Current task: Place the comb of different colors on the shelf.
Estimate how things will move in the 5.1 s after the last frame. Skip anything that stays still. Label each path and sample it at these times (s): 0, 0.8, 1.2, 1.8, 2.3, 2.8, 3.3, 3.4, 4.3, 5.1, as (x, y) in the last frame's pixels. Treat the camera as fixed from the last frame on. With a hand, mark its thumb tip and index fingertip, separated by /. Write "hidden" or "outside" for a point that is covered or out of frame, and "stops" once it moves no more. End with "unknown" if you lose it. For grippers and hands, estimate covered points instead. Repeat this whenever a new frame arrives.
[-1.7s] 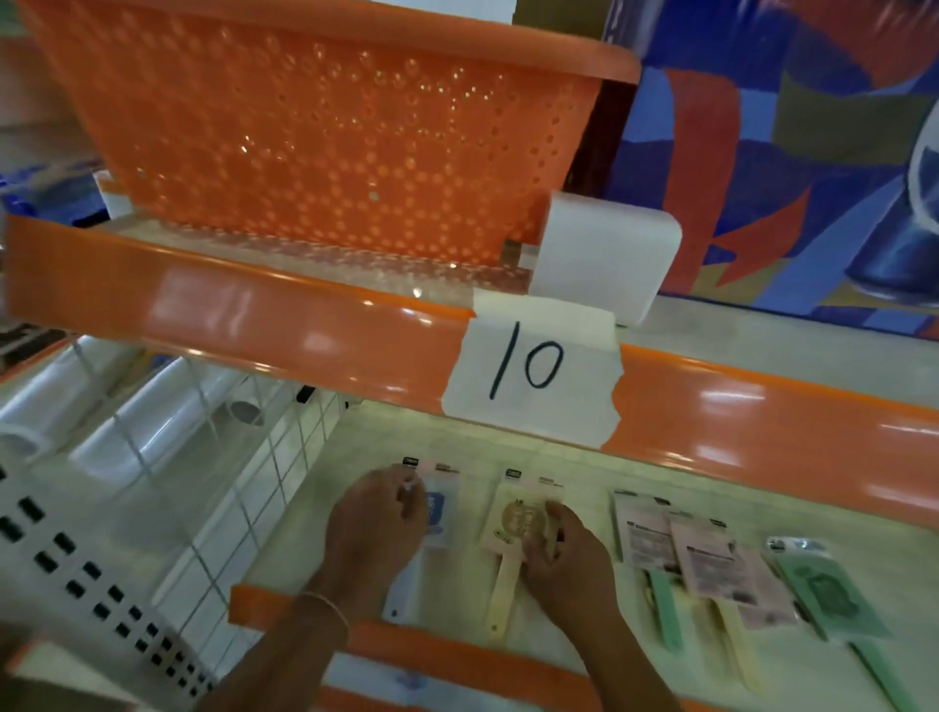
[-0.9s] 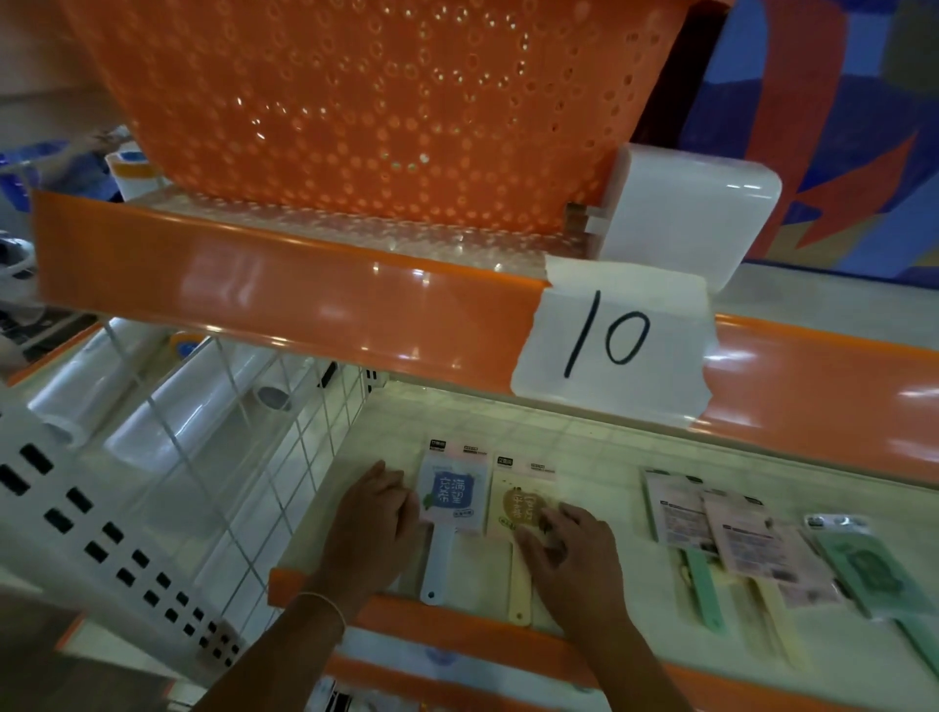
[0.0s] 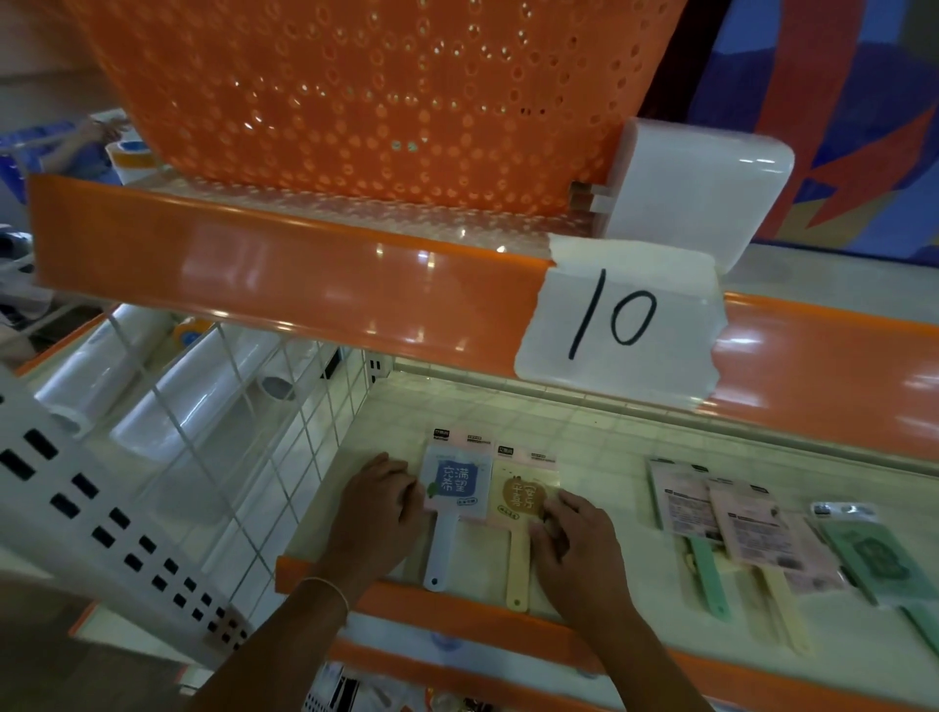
yellow paddle comb: (761, 549) (761, 549) (761, 549) (757, 541) (848, 550) (692, 534) (558, 513) (547, 509) (524, 515) (522, 517)
left hand: (417, 485)/(413, 498) (437, 481)/(420, 448) (428, 473)/(416, 444) (722, 534)/(711, 499) (752, 514)/(734, 498) (645, 473)/(648, 468) (439, 450)/(436, 435) (424, 457)/(416, 441) (413, 475)/(410, 495) (414, 484)/(412, 493)
right hand: (532, 528)/(545, 508) (536, 533)/(546, 509) (623, 521)/(626, 509) (727, 544)/(777, 526) (861, 540)/(842, 549) (714, 528)/(708, 508) (575, 497)/(592, 479) (564, 493)/(578, 478) (530, 515)/(551, 495) (524, 515)/(550, 496)

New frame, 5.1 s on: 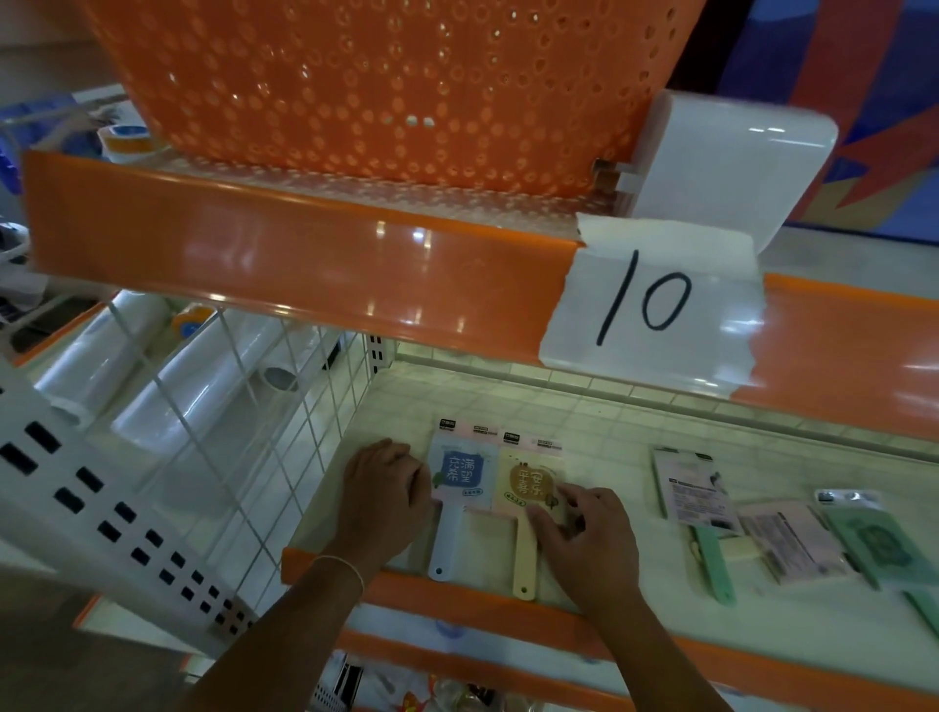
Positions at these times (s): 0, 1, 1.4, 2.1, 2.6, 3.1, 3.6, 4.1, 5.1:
yellow paddle comb: (776, 542) (767, 541) (769, 539) (793, 535) (809, 521) (700, 518) (571, 494) (543, 502) (532, 505)
left hand: (419, 475)/(416, 484) (749, 555)/(729, 533) (760, 547)/(754, 516) (791, 564)/(775, 530) (830, 532)/(842, 552) (685, 494)/(695, 495) (503, 444)/(507, 457) (417, 473)/(403, 451) (434, 476)/(411, 448)
right hand: (530, 505)/(555, 486) (854, 579)/(850, 552) (858, 580)/(853, 560) (846, 588)/(851, 553) (895, 553)/(897, 520) (754, 526)/(758, 491) (603, 499)/(614, 465) (568, 502)/(573, 483) (555, 508)/(573, 482)

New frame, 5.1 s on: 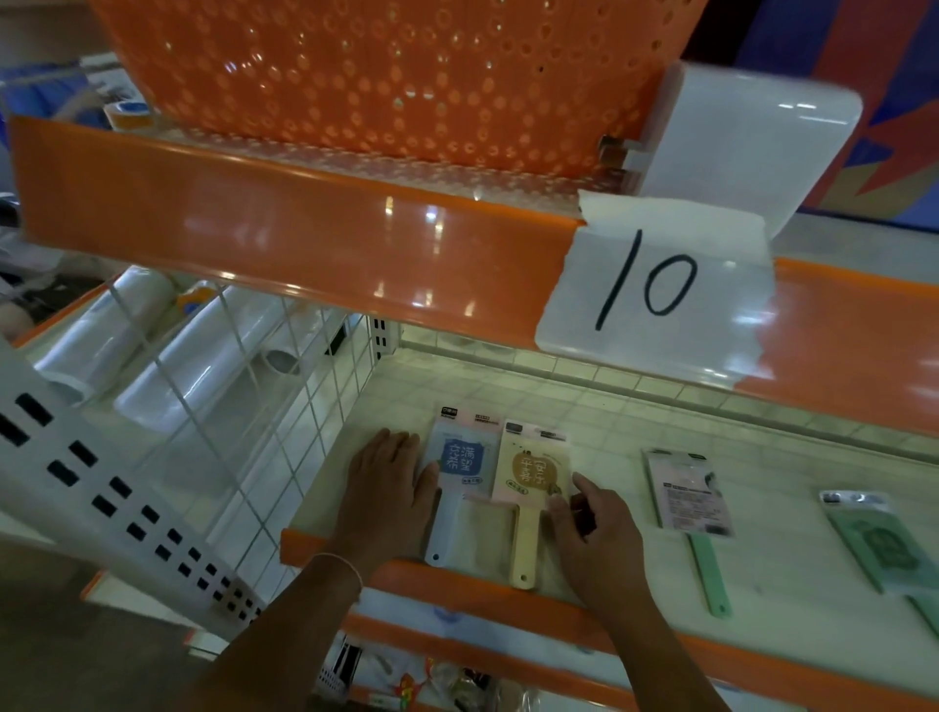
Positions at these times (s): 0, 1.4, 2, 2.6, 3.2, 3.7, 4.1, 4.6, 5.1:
green paddle comb: (694, 518) (694, 518) (739, 534) (785, 547) (683, 532) (607, 509) (598, 509) (598, 513) (589, 510)
left hand: (434, 462)/(413, 435) (451, 451)/(437, 427) (705, 517)/(688, 491) (739, 503)/(746, 501) (638, 460)/(625, 471) (422, 443)/(410, 420) (437, 455)/(414, 434) (440, 453)/(414, 436) (468, 457)/(454, 432)
right hand: (554, 499)/(574, 473) (626, 503)/(636, 486) (751, 572)/(753, 546) (811, 604)/(797, 594) (712, 536)/(714, 505) (623, 516)/(631, 513) (614, 526)/(619, 509) (611, 530)/(620, 511) (653, 524)/(646, 507)

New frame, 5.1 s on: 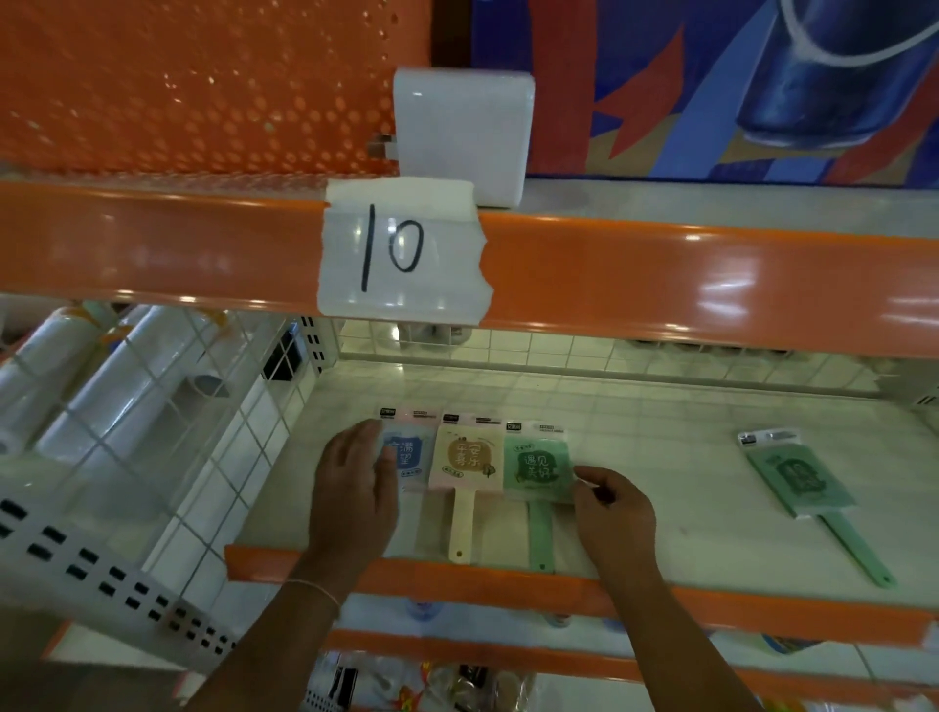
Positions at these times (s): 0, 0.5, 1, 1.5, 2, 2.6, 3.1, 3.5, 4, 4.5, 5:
green paddle comb: (813, 496) (813, 496) (805, 490) (723, 472) (596, 482) (544, 485) (539, 482) stops
left hand: (391, 447)/(382, 428) (704, 484)/(685, 452) (767, 474)/(758, 465) (689, 435)/(706, 446) (533, 417)/(536, 413) (360, 457)/(363, 453) (371, 461)/(366, 483) stops
right hand: (581, 485)/(575, 472) (766, 505)/(777, 488) (797, 503)/(819, 470) (761, 468)/(765, 438) (626, 479)/(627, 453) (563, 485)/(570, 463) (557, 481)/(559, 466) (562, 489)/(556, 464) (546, 489)/(553, 465) (558, 489)/(555, 466) (564, 493)/(554, 467)

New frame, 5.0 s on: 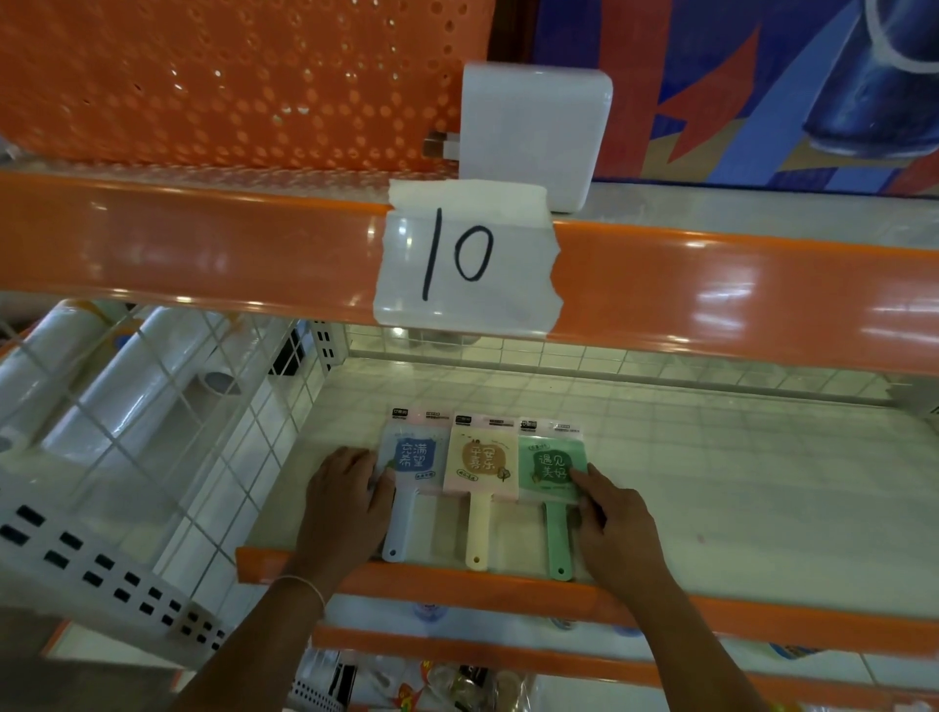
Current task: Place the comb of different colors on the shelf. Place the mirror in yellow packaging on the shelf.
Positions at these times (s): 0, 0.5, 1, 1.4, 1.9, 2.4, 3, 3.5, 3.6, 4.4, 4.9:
hand mirror in yellow packaging: outside outside outside outside outside outside outside outside outside (732, 510) (699, 470)
left hand: (387, 468)/(379, 482) (378, 472)/(374, 479) (381, 472)/(373, 484) (390, 466)/(382, 453) (668, 497)/(651, 468) outside outside outside outside (705, 458)/(720, 480) (603, 440)/(628, 483)
right hand: (582, 498)/(569, 471) (589, 494)/(579, 478) (585, 494)/(579, 480) (611, 490)/(606, 479) (737, 513)/(726, 502) outside outside outside outside (794, 533)/(789, 526) (745, 515)/(740, 499)

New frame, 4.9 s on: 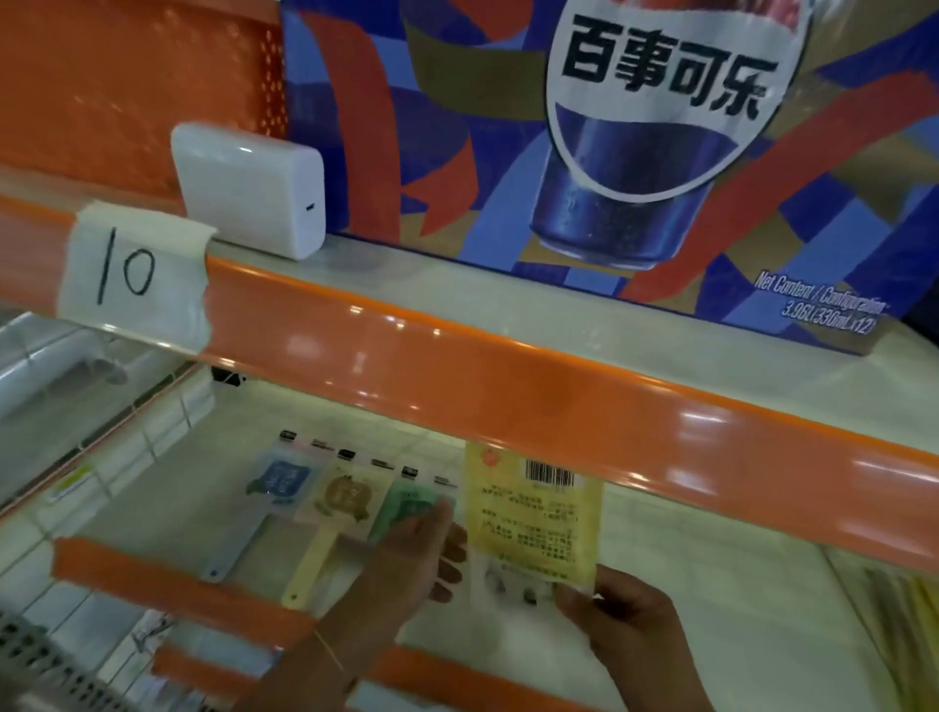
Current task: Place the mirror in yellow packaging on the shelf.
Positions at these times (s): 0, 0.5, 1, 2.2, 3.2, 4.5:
hand mirror in yellow packaging: (528, 543) (536, 596) (535, 595) (491, 566) (506, 558) (506, 558)
left hand: (446, 495)/(466, 545) (508, 602)/(528, 600) (491, 568)/(493, 561) (426, 584)/(430, 567) (475, 583)/(479, 565) outside
right hand: (559, 599)/(553, 580) (565, 557)/(566, 535) (557, 575)/(556, 561) (474, 578)/(488, 534) (577, 580)/(580, 562) outside

